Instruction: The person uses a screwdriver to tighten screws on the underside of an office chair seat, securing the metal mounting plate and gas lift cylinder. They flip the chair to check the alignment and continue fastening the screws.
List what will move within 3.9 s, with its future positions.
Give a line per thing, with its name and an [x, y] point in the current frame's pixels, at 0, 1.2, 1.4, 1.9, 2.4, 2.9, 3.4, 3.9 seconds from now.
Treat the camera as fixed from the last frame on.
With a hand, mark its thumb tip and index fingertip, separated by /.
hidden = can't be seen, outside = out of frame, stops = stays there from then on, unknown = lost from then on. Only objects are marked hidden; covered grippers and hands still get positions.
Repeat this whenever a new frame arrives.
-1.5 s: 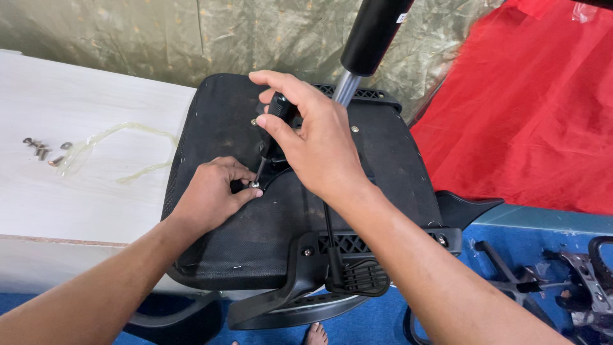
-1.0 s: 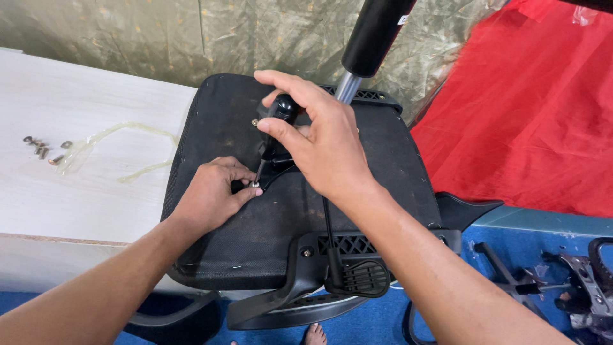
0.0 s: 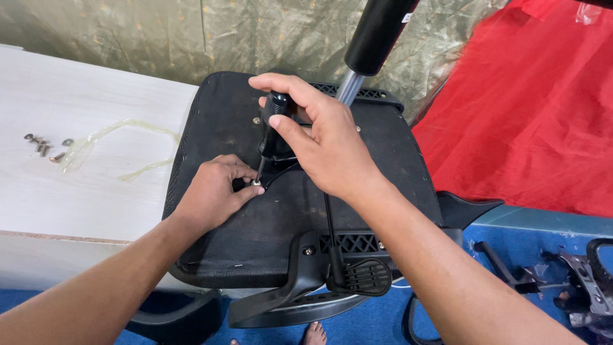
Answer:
black-handled screwdriver: [270, 136] [264, 134] [268, 135] [264, 133] [266, 135] [276, 130] [288, 121] [286, 131]
small silver screw: [257, 183] [255, 184] [256, 183] [256, 183] [255, 185] [257, 182] [253, 174] [247, 167]
left hand: [259, 192]/[256, 177] [259, 193]/[256, 176] [260, 193]/[256, 178] [259, 192]/[256, 178] [260, 193]/[256, 178] [259, 190]/[254, 181] [251, 179]/[255, 169] [247, 170]/[249, 161]
right hand: [263, 117]/[245, 76] [252, 118]/[243, 87] [263, 119]/[255, 83] [264, 116]/[248, 79] [258, 110]/[238, 82] [281, 109]/[259, 79] [297, 104]/[291, 58] [292, 113]/[287, 74]

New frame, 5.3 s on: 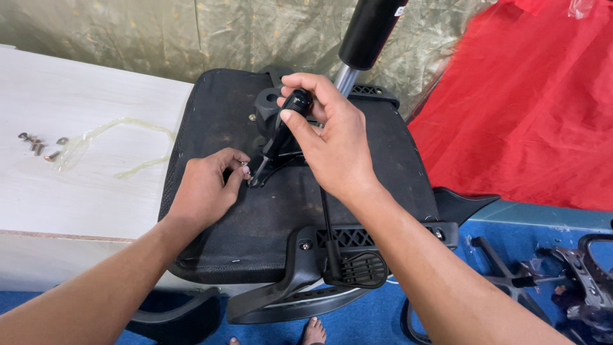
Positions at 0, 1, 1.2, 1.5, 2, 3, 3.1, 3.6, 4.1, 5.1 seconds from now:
black-handled screwdriver: [281, 134] [289, 130] [286, 134] [288, 132] [288, 132] [296, 124] [297, 124] [286, 121] [278, 129] [273, 130]
small silver screw: [244, 165] [246, 168] [248, 167] [246, 164] [246, 166] [251, 174] [252, 174] [252, 179] stops
left hand: [243, 168]/[245, 162] [246, 172]/[247, 164] [249, 170]/[250, 162] [246, 170]/[247, 162] [245, 171]/[246, 163] [250, 176]/[253, 167] [250, 178]/[254, 168] [254, 185]/[251, 175] stops
right hand: [285, 114]/[285, 81] [297, 108]/[302, 70] [293, 113]/[297, 77] [293, 108]/[298, 74] [292, 110]/[300, 72] [304, 101]/[317, 59] [304, 100]/[317, 58] [294, 98]/[300, 62] [280, 106]/[278, 79] [269, 110]/[264, 78]

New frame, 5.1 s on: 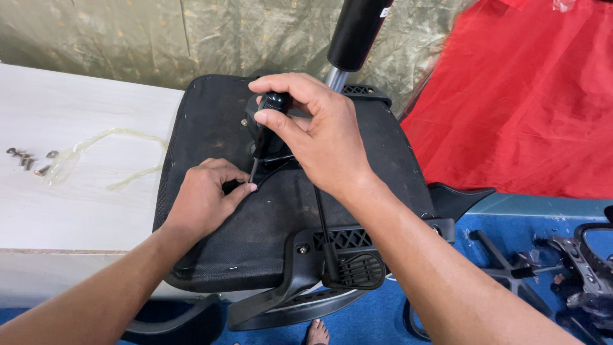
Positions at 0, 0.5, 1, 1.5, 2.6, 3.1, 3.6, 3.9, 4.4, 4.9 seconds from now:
black-handled screwdriver: [264, 136] [259, 139] [259, 138] [251, 140] [250, 140] [251, 143] [246, 144] [246, 143] [253, 140] [254, 142]
right hand: [260, 116]/[253, 84] [258, 120]/[244, 88] [259, 120]/[245, 83] [246, 126]/[226, 87] [252, 125]/[224, 86] [249, 131]/[234, 97] [245, 131]/[224, 97] [240, 135]/[223, 97] [248, 128]/[231, 89] [248, 133]/[231, 87]

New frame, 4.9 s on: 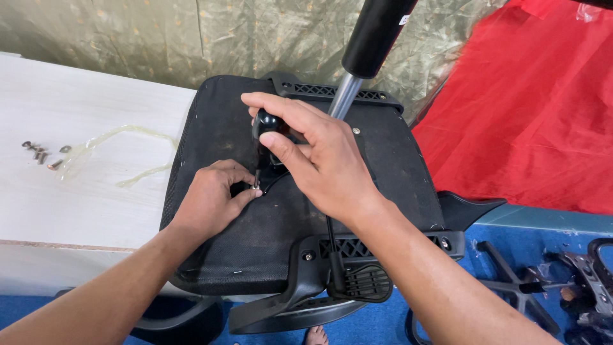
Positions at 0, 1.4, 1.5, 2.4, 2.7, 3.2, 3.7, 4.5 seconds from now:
black-handled screwdriver: [264, 147] [264, 144] [266, 145] [252, 150] [251, 152] [251, 151] [248, 160] [249, 151]
right hand: [259, 137]/[244, 92] [265, 134]/[250, 92] [262, 137]/[252, 96] [250, 137]/[231, 102] [249, 140]/[229, 111] [254, 134]/[231, 108] [239, 150]/[220, 128] [246, 135]/[228, 109]

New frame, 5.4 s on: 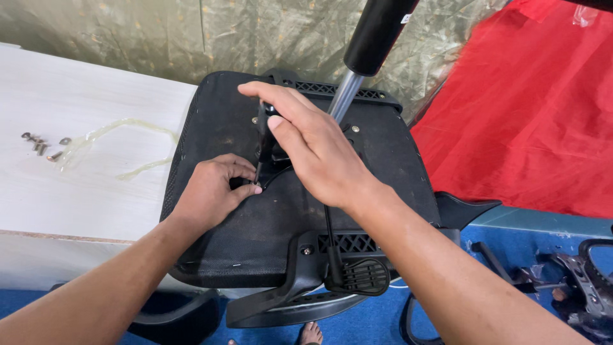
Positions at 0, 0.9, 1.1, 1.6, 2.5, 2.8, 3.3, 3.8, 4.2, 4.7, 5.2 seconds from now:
black-handled screwdriver: [265, 141] [268, 136] [268, 137] [268, 135] [269, 138] [272, 134] [291, 138] [288, 141] [288, 140] [286, 143] [274, 140]
right hand: [258, 124]/[240, 92] [267, 114]/[253, 82] [263, 123]/[256, 91] [274, 110]/[256, 72] [271, 119]/[254, 81] [266, 123]/[261, 82] [291, 129]/[299, 99] [283, 135]/[290, 96] [284, 133]/[290, 92] [281, 137]/[285, 94] [274, 133]/[268, 94]

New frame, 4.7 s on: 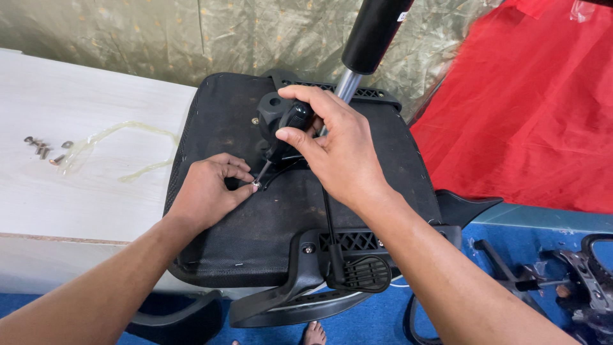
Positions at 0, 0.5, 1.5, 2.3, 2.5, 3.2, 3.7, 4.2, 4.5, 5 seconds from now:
black-handled screwdriver: [284, 140] [272, 137] [335, 174] [442, 187] [467, 212] [456, 210] [463, 237] [443, 213] [417, 206] [355, 194]
black office chair: [303, 174] [303, 174] [303, 174] [303, 174] [303, 176] [309, 176] [323, 180] [331, 184] stops
left hand: [251, 188]/[251, 180] [251, 190]/[251, 178] [256, 192]/[250, 174] [330, 194]/[304, 161] [326, 201]/[316, 185] [337, 180]/[328, 171] [345, 186]/[333, 182] [353, 198]/[334, 169] [417, 187]/[401, 198] [357, 183]/[351, 185]
right hand: [279, 134]/[283, 92] [272, 130]/[265, 92] [367, 161]/[372, 153] [461, 202]/[439, 206] [469, 214]/[454, 216] [443, 212]/[426, 204] [452, 236]/[438, 231] [446, 229]/[427, 214] [428, 232]/[410, 196] [375, 217]/[363, 185]

